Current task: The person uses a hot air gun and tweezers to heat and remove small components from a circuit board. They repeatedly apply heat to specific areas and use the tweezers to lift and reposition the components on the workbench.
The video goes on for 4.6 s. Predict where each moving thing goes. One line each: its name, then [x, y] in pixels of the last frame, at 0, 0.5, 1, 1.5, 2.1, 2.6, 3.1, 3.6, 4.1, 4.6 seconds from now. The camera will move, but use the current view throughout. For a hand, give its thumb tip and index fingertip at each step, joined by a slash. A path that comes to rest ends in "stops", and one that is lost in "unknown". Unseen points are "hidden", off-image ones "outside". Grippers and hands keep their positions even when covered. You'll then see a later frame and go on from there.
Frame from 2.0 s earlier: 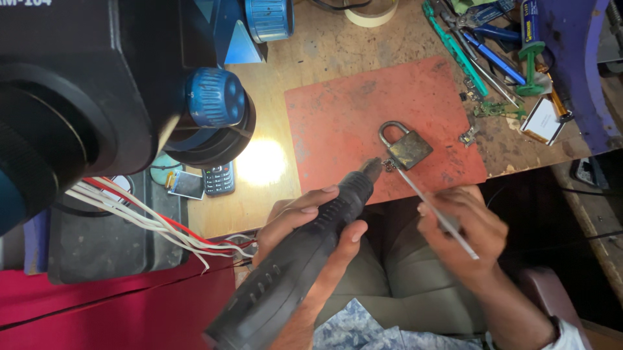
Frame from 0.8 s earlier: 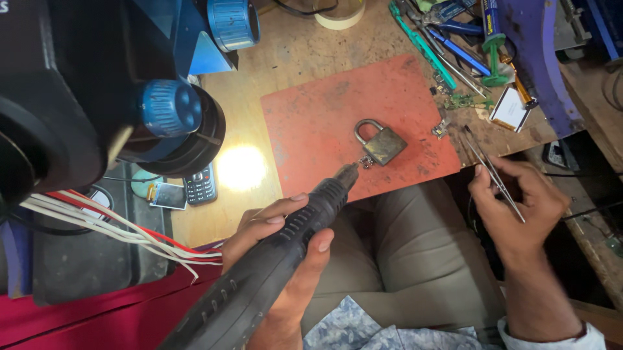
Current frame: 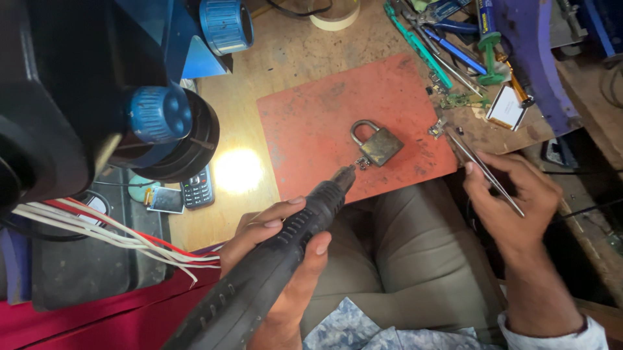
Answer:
metal tweezers: [486, 173] [482, 178] [475, 175] [470, 166] [487, 155] [425, 202] [434, 190] [425, 180] [434, 172] [417, 192]
brass padlock: [378, 144] [378, 144] [378, 144] [378, 144] [378, 144] [378, 144] [377, 146] [386, 132] [402, 107] [402, 107]
right hand: [472, 165]/[482, 155] [462, 167]/[472, 161] [458, 166]/[465, 154] [457, 159]/[466, 152] [469, 140]/[483, 131] [411, 196]/[413, 185] [417, 178]/[424, 171] [411, 170]/[416, 164] [419, 169]/[425, 157] [401, 198]/[402, 178]

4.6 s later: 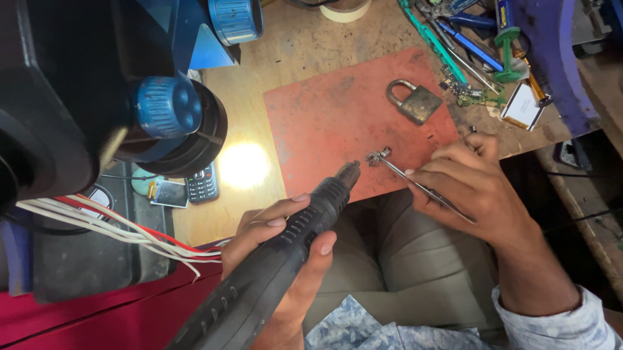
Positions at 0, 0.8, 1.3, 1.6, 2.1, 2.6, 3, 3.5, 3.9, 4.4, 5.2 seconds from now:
metal tweezers: [428, 191] [455, 174] [424, 170] [437, 180] [429, 159] [427, 172] [432, 183] [444, 202] [427, 191] [433, 193] [440, 185]
small dark circuit board: [378, 156] [383, 140] [378, 146] [382, 136] [388, 135] [375, 157] [380, 158] [388, 163] [385, 154] [385, 151] [388, 148]
right hand: [412, 197]/[414, 176] [435, 166]/[440, 153] [405, 166]/[408, 154] [419, 173]/[427, 167] [409, 154]/[411, 142] [406, 171]/[410, 159] [411, 179]/[415, 166] [421, 191]/[430, 181] [409, 185]/[417, 172] [417, 188]/[423, 173] [422, 179]/[428, 169]

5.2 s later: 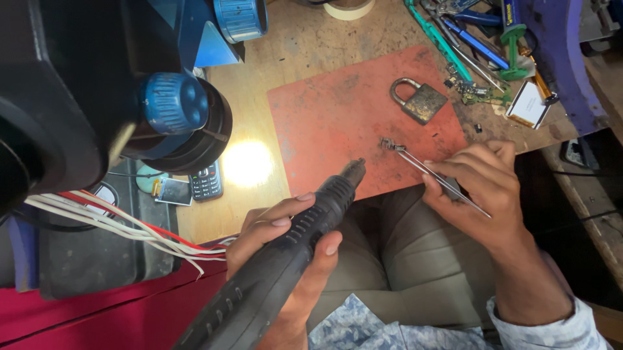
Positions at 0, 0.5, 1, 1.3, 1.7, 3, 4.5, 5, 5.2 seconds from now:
black hot air gun: [270, 264] [269, 266] [271, 264] [281, 263] [303, 257] [319, 239] [315, 240] stops
metal tweezers: [444, 183] [457, 166] [456, 190] [450, 198] [439, 203] stops
small dark circuit board: [392, 146] [386, 160] [386, 160] [386, 160] [392, 160] stops
left hand: [341, 229]/[279, 222] [344, 233]/[278, 223] [345, 234]/[282, 222] [352, 232]/[292, 219] [371, 231]/[320, 207] [387, 224]/[338, 191] [381, 225]/[331, 192] stops
right hand: [426, 177]/[432, 167] [434, 162]/[436, 153] [435, 182]/[443, 172] [431, 189]/[440, 178] [421, 193]/[430, 181] stops

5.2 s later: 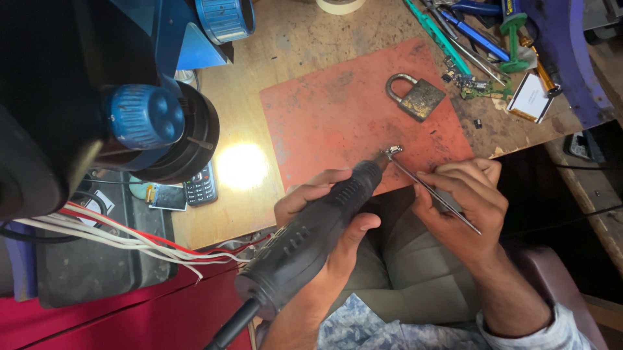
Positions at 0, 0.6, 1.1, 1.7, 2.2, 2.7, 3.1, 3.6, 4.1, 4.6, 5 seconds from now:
black hot air gun: [306, 242] [305, 242] [305, 241] [289, 236] [282, 237] [284, 236] [286, 237] [287, 242] [287, 243] [286, 246] [283, 248]
metal tweezers: [436, 196] [439, 196] [475, 164] [473, 166] [488, 117] [465, 133] [463, 128] [464, 121] [461, 124] [465, 115] [464, 150]
small dark circuit board: [392, 151] [392, 151] [392, 151] [392, 151] [392, 151] [389, 153] [390, 156] [391, 159] [391, 157] [385, 140] [391, 145]
left hand: [376, 223]/[324, 191] [376, 224]/[324, 190] [379, 221]/[323, 189] [359, 219]/[301, 189] [353, 220]/[293, 188] [354, 223]/[294, 191] [357, 223]/[297, 192] [357, 228]/[298, 194] [357, 226]/[299, 194] [358, 228]/[298, 194] [354, 229]/[292, 196]
right hand: [416, 187]/[423, 174] [419, 186]/[427, 173] [453, 153]/[459, 139] [448, 162]/[448, 145] [463, 144]/[445, 119] [445, 146]/[435, 129] [449, 144]/[436, 130] [448, 139]/[437, 129] [449, 141]/[437, 133] [449, 131]/[443, 119] [453, 166]/[435, 143]

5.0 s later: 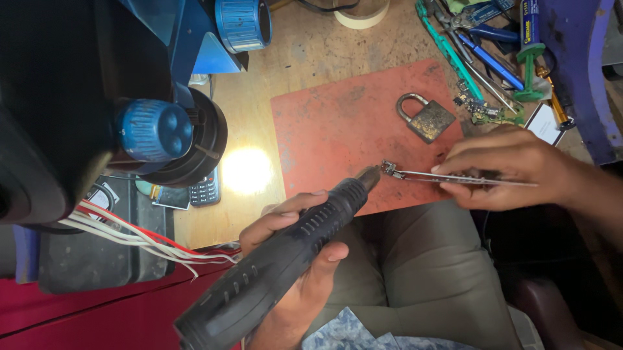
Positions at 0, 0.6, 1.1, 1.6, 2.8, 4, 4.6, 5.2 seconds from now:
black hot air gun: [274, 264] [280, 263] [279, 263] [275, 265] [275, 270] [295, 260] [306, 255] [303, 257]
metal tweezers: [467, 179] [517, 151] [531, 144] [511, 151] [452, 181] [468, 182] [454, 211] [447, 213]
left hand: [347, 252]/[289, 213] [352, 252]/[294, 213] [352, 252]/[295, 215] [350, 256]/[292, 217] [348, 246]/[293, 221] [367, 250]/[309, 216] [375, 248]/[320, 213] [375, 250]/[316, 215]
right hand: [456, 194]/[438, 170] [484, 165]/[488, 158] [493, 153]/[505, 143] [473, 159]/[488, 148] [432, 184]/[426, 170] [440, 183]/[437, 169] [430, 200]/[431, 189] [429, 205]/[434, 194]

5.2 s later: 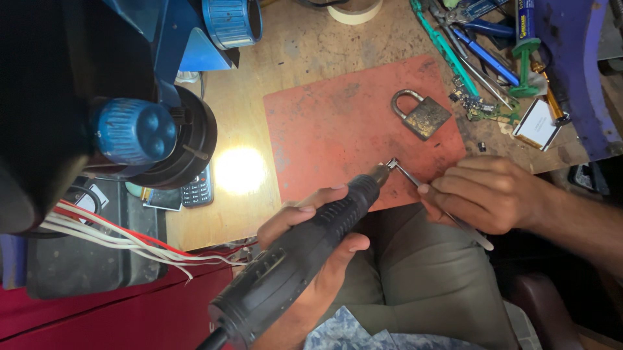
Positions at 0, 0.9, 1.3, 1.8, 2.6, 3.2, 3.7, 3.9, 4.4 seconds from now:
black hot air gun: [297, 254] [304, 251] [300, 257] [285, 262] [287, 258] [304, 207] [324, 156] [304, 187] [293, 192]
metal tweezers: [443, 206] [438, 216] [437, 215] [446, 199] [447, 195] [451, 194] [455, 192] [454, 190] [449, 192]
small dark circuit board: [389, 164] [383, 171] [381, 171] [387, 165] [389, 160] [395, 155] stops
left hand: [370, 244]/[309, 209] [372, 242]/[319, 209] [374, 250]/[317, 211] [358, 243]/[299, 213] [366, 237]/[322, 212] [382, 192]/[327, 156] [408, 169]/[374, 115] [390, 189]/[345, 140] [378, 191]/[327, 144]
right hand: [425, 199]/[430, 187] [415, 200]/[426, 196] [416, 202]/[428, 199] [433, 202]/[426, 185] [431, 202]/[430, 174] [434, 196]/[432, 177] [438, 184]/[438, 172] [436, 179]/[439, 176] [431, 185]/[429, 171]

